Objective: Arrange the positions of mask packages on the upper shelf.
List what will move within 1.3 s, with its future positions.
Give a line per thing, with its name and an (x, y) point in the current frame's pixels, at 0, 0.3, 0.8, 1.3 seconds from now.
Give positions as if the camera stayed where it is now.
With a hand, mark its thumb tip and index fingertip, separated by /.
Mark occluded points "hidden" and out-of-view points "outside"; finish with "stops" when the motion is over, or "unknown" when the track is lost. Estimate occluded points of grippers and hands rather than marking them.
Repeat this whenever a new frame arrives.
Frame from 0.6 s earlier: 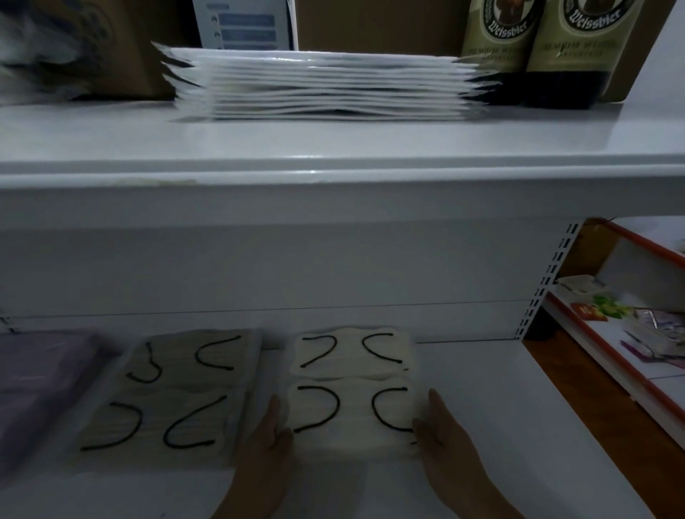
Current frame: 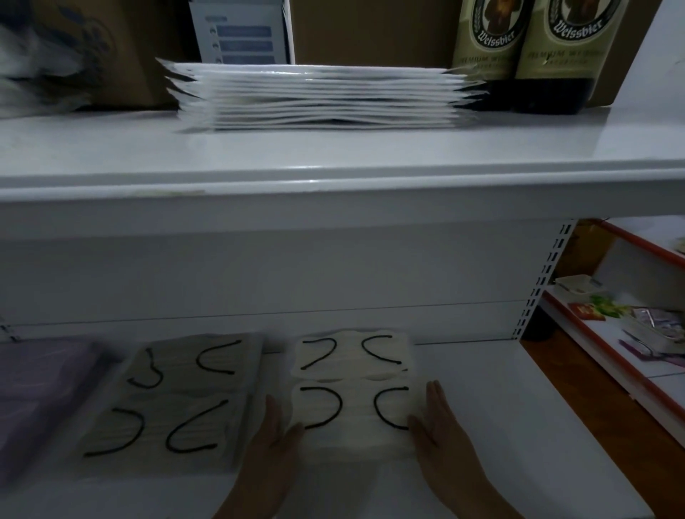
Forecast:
left hand: (297, 425)/(266, 394) (351, 385)/(345, 340) (340, 382)/(344, 345) (343, 412)/(341, 386)
right hand: (410, 412)/(435, 373) (359, 381)/(368, 333) (358, 390)/(364, 350) (359, 385)/(364, 346)

